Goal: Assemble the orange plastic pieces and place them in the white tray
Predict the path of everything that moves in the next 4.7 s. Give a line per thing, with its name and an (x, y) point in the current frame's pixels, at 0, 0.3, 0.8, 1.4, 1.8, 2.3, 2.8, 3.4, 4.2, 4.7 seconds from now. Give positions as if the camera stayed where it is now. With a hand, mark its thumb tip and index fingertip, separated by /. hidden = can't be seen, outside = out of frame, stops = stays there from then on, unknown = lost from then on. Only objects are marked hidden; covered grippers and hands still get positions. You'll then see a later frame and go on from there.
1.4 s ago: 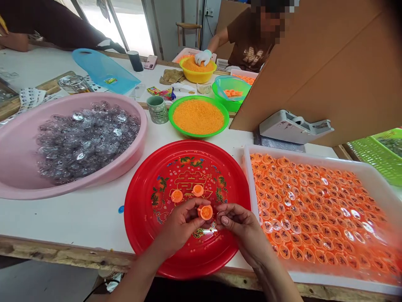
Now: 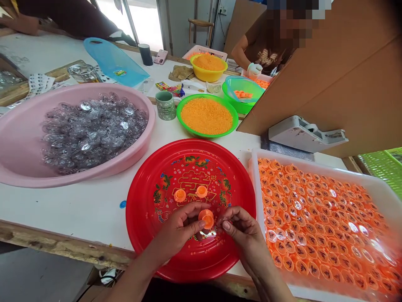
orange plastic cup piece: (206, 219) (213, 221) (216, 221) (216, 225) (218, 223) (297, 170) (285, 171) hidden hidden hidden
orange plastic cup piece: (202, 192) (202, 192) (202, 192) (202, 192) (202, 192) (204, 188) (204, 189) (188, 217) (190, 233) (196, 238)
left hand: (208, 221)/(210, 209) (211, 219)/(217, 212) (213, 224)/(222, 218) (217, 231)/(220, 223) (213, 226)/(220, 215) (208, 190)/(209, 181) (202, 190)/(207, 192) (188, 218)/(189, 208) (189, 237)/(191, 236) (197, 248)/(198, 240)
right hand: (223, 222)/(224, 221) (219, 222)/(221, 219) (218, 222)/(222, 223) (226, 227)/(218, 230) (223, 227)/(217, 217) (291, 166)/(294, 171) (287, 172)/(287, 171) (194, 217)/(193, 214) (216, 246)/(209, 248) (214, 235)/(205, 235)

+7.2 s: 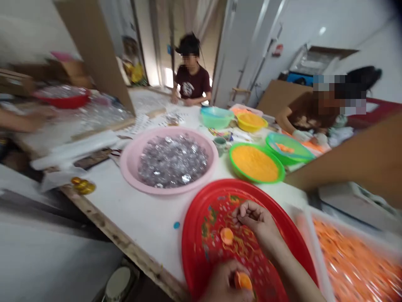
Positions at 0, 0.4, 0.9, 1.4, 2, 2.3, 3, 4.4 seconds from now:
orange plastic cup piece: hidden (239, 288) (212, 245) (220, 249) (254, 285) (255, 287) (258, 293) outside
clear plastic lid: (235, 216) (260, 257) (218, 264) (227, 284) (270, 291) hidden hidden outside
right hand: (236, 215)/(242, 218) (264, 263)/(264, 262) (225, 279)/(212, 275) (239, 300)/(226, 292) outside unknown

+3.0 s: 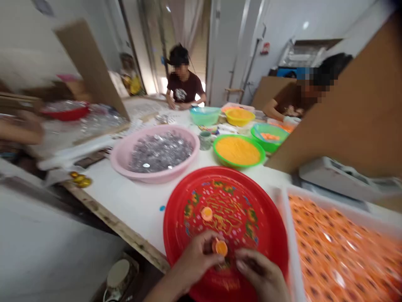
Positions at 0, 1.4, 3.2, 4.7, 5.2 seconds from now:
orange plastic cup piece: (220, 248) (237, 259) hidden hidden hidden
clear plastic lid: hidden hidden hidden (175, 170) (208, 184)
left hand: (231, 262)/(227, 247) (236, 265)/(245, 252) (209, 216)/(213, 209) unknown

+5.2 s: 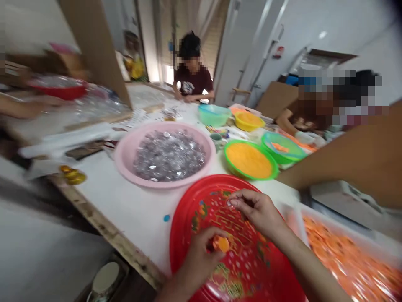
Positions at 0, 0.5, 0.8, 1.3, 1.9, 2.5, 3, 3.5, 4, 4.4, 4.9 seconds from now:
orange plastic cup piece: (222, 244) (253, 268) (265, 283) (266, 287) (268, 291) (266, 289) (265, 288) (269, 285) (268, 281) (266, 278) (263, 276)
clear plastic lid: (230, 203) (259, 273) (266, 277) (269, 285) (273, 297) (267, 295) (265, 293) (269, 294) (268, 291) (268, 295) (273, 289)
left hand: (230, 256)/(231, 242) (256, 280)/(252, 260) (268, 297)/(261, 276) (269, 301)/(265, 281) outside/(265, 283) (262, 301)/(265, 286) (255, 293)/(265, 279) (270, 300)/(274, 284) (266, 292)/(269, 274) (263, 284)/(263, 271) (261, 275)/(258, 263)
right hand: (232, 201)/(231, 204) (266, 273)/(258, 272) (268, 280)/(262, 273) outside/(268, 286) outside/(262, 280) outside/(267, 290) (268, 299)/(268, 286) outside/(275, 294) (272, 300)/(277, 286) (269, 299)/(272, 301) (282, 294)/(278, 293)

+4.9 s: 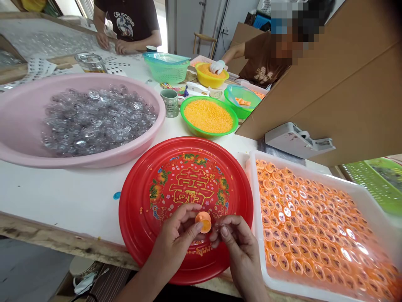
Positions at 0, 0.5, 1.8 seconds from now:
orange plastic cup piece: (203, 222) (210, 228) (211, 227)
clear plastic lid: (217, 226) (211, 232) (211, 233)
left hand: (204, 221)/(204, 211) (206, 228)/(212, 219) (207, 234)/(209, 216)
right hand: (223, 227)/(221, 228) (214, 231)/(216, 231) (213, 233)/(218, 221)

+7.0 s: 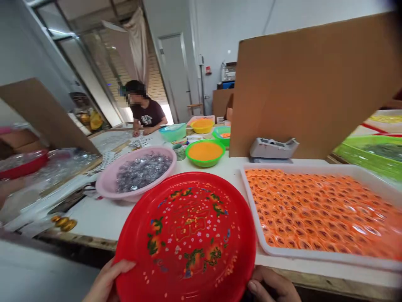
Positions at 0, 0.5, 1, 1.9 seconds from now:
round red patterned tray: (187, 239) (192, 191) (175, 173) (164, 140)

